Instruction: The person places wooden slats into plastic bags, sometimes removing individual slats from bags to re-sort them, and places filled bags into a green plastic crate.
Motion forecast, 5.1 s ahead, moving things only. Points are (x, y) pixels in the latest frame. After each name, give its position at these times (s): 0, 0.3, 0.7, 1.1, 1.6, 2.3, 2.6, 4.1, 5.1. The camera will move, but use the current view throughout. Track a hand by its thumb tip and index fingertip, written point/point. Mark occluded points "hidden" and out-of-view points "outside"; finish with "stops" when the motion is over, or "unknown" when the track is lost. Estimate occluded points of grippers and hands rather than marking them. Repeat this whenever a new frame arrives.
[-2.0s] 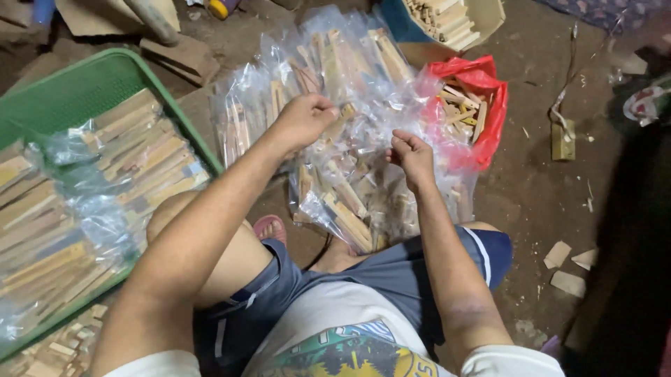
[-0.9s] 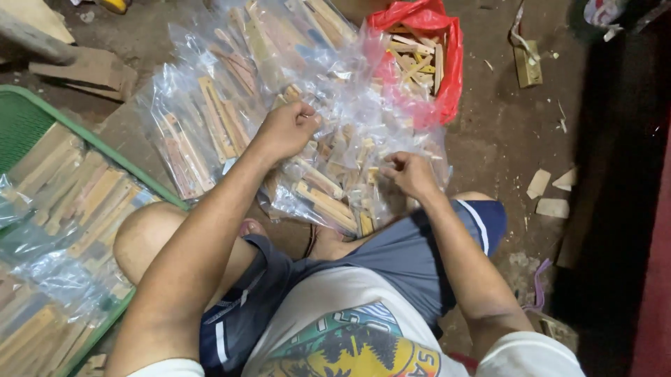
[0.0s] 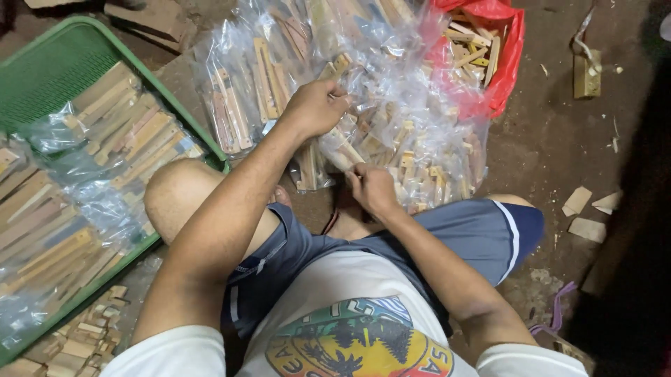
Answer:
clear plastic bag of wooden slats: (341, 152) (361, 161) (345, 149) (329, 98) (338, 87) (337, 82) (328, 80) (356, 48) (350, 61)
tan wooden slat: hidden hidden hidden hidden hidden hidden hidden (492, 58) (392, 16)
left hand: (349, 104)/(342, 100) (374, 107)/(350, 117) (367, 95)/(373, 96) (349, 70)/(354, 78) (331, 27)/(322, 45) (328, 50)/(328, 46) (327, 47)/(331, 44) (345, 30)/(346, 34) (341, 26)/(343, 28)
right hand: (348, 176)/(353, 178) (372, 154)/(376, 157) (362, 132)/(369, 136) (376, 78)/(389, 60) (372, 54)/(374, 31) (359, 80)/(348, 57) (349, 108)/(337, 64) (486, 88)/(490, 91) (419, 10)/outside

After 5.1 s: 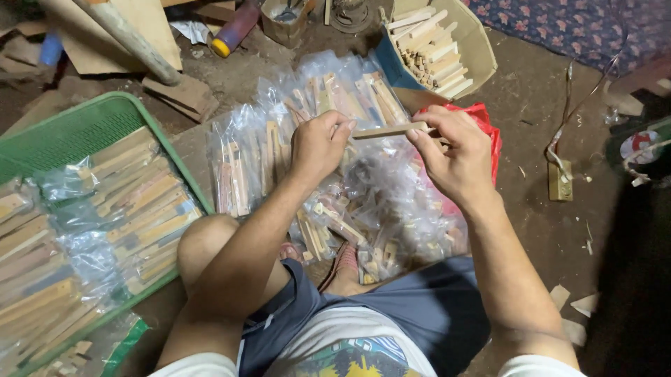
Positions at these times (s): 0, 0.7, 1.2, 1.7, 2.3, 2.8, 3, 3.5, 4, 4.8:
clear plastic bag of wooden slats: (354, 157) (342, 154) (346, 150) (343, 149) (336, 140) (341, 118) (339, 100) (333, 91) (327, 105) (326, 112)
yellowish wooden slat: hidden hidden (475, 155) (409, 133) hidden hidden hidden hidden hidden hidden
pale wooden slat: hidden hidden hidden hidden hidden hidden hidden (431, 26) (403, 69) (330, 95)
left hand: (349, 127)/(350, 128) (329, 128)/(333, 128) (337, 128)/(337, 131) (335, 122)/(338, 122) (329, 117)/(334, 117) (328, 96)/(330, 95) (328, 83)/(331, 81) (321, 79)/(327, 77) (318, 93)/(320, 94) (315, 95)/(319, 95)
right hand: (410, 129)/(414, 118) (428, 115)/(428, 111) (464, 172)/(470, 172) (441, 132)/(446, 117) (346, 127)/(349, 114) (403, 79)/(399, 83) (424, 58)/(423, 65) (413, 33)/(432, 41) (438, 72)/(435, 67) (340, 88)/(347, 91)

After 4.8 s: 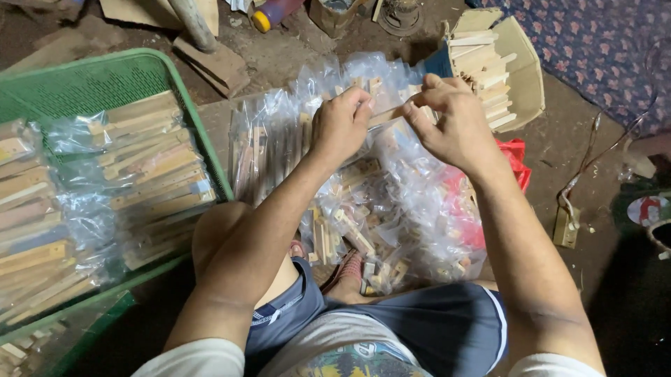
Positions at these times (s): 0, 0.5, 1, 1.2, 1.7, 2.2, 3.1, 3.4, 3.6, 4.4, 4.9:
clear plastic bag of wooden slats: (377, 126) (376, 130) (384, 114) (384, 113) (380, 126) (405, 114) (445, 142) (451, 176) (457, 160) (314, 98) (311, 113)
left hand: (370, 105)/(373, 106) (370, 109)/(373, 108) (376, 99)/(380, 101) (376, 100)/(378, 103) (375, 103)/(376, 102) (403, 93)/(408, 97) (440, 77)/(436, 89) (387, 260)/(428, 149) (406, 267)/(429, 220) (301, 181)/(299, 165) (286, 180)/(293, 150)
right hand: (408, 108)/(412, 112) (385, 121)/(381, 118) (453, 69)/(452, 66) (458, 61)/(460, 51) (447, 102)/(455, 88) (392, 118)/(402, 104) (468, 138)/(477, 145) (570, 113)/(574, 95) (583, 49)/(580, 43) (314, 198)/(320, 148) (331, 182)/(330, 155)

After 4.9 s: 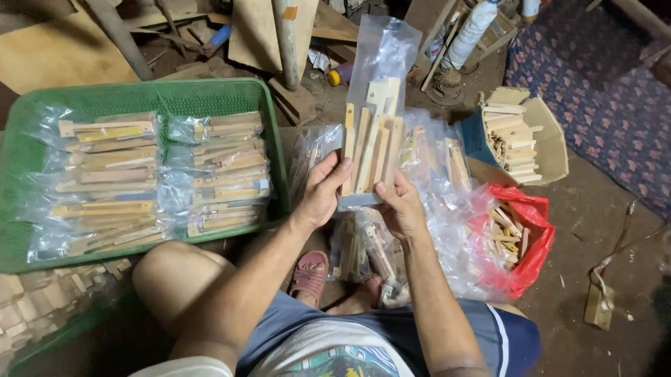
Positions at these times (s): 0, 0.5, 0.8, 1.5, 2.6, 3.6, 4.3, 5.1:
clear plastic bag of wooden slats: (375, 124) (384, 130) (364, 129) (251, 152) hidden hidden hidden hidden
clear plastic bag of wooden slats: hidden hidden hidden hidden hidden (427, 303) (423, 298) (459, 263)
left hand: (353, 157)/(359, 143) (381, 174)/(372, 144) (380, 152)/(367, 133) (204, 129)/(213, 128) (298, 164)/(318, 171) (439, 241)/(436, 242) (426, 247)/(420, 248) (469, 235)/(453, 229)
right hand: (377, 182)/(379, 165) (390, 189)/(391, 180) (395, 193)/(371, 183) (303, 188)/(301, 183) (296, 206)/(303, 177) (443, 303)/(455, 286) (404, 313)/(424, 304) (472, 263)/(483, 268)

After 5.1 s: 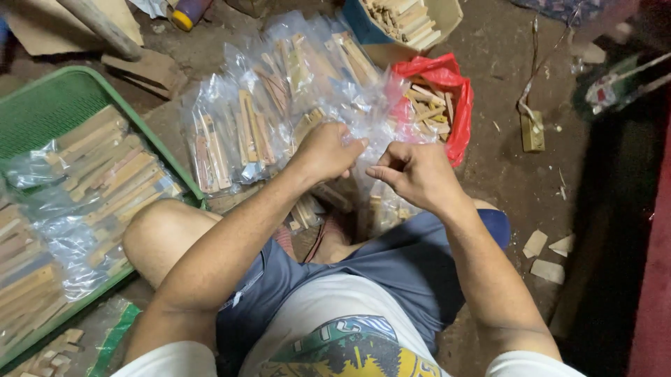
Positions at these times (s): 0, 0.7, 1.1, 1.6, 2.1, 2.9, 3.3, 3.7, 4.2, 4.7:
clear plastic bag of wooden slats: (365, 178) (344, 133) (333, 139) (337, 147) (335, 143) (366, 80) (364, 83) (363, 84) (352, 92) (355, 91)
yellowish wooden slat with holes: hidden hidden hidden hidden hidden hidden hidden (455, 113) (412, 55) (368, 63)
left hand: (361, 145)/(348, 143) (319, 113)/(321, 106) (318, 105)/(320, 93) (318, 137)/(314, 118) (326, 110)/(322, 122) (341, 50)/(334, 63) (348, 51)/(341, 65) (353, 51)/(344, 61) (345, 53)/(336, 64) (343, 53)/(344, 60)
right hand: (373, 175)/(386, 174) (377, 108)/(379, 111) (356, 148)/(354, 135) (362, 157)/(361, 151) (345, 147)/(362, 102) (396, 64)/(391, 64) (447, 111)/(452, 124) (428, 130)/(441, 134) (442, 61)/(448, 46) (383, 62)/(383, 49)

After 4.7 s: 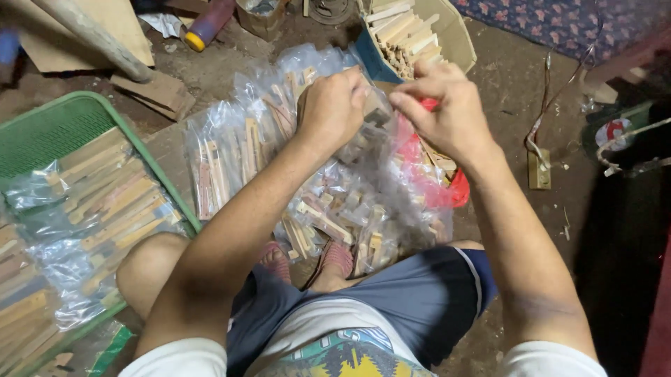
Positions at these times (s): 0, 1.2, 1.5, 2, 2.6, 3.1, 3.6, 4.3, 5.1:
clear plastic bag of wooden slats: (367, 128) (368, 130) (365, 127) (371, 121) (356, 128) (363, 123) (367, 137) (390, 68) (384, 62)
tan wooden slat with hole: hidden (427, 104) (370, 113) hidden hidden hidden hidden hidden hidden
left hand: (357, 91)/(358, 99) (368, 93)/(365, 101) (364, 92)/(362, 103) (364, 90)/(365, 94) (363, 127)/(348, 102) (365, 95)/(358, 106) (361, 127)/(340, 116) (380, 44)/(385, 47) (381, 29)/(377, 39)
right hand: (397, 105)/(397, 92) (457, 102)/(466, 87) (368, 119)/(360, 107) (371, 125)/(369, 135) (379, 107)/(375, 119) (392, 121)/(399, 87) (393, 128)/(392, 128) (426, 63)/(428, 72) (500, 32)/(504, 25)

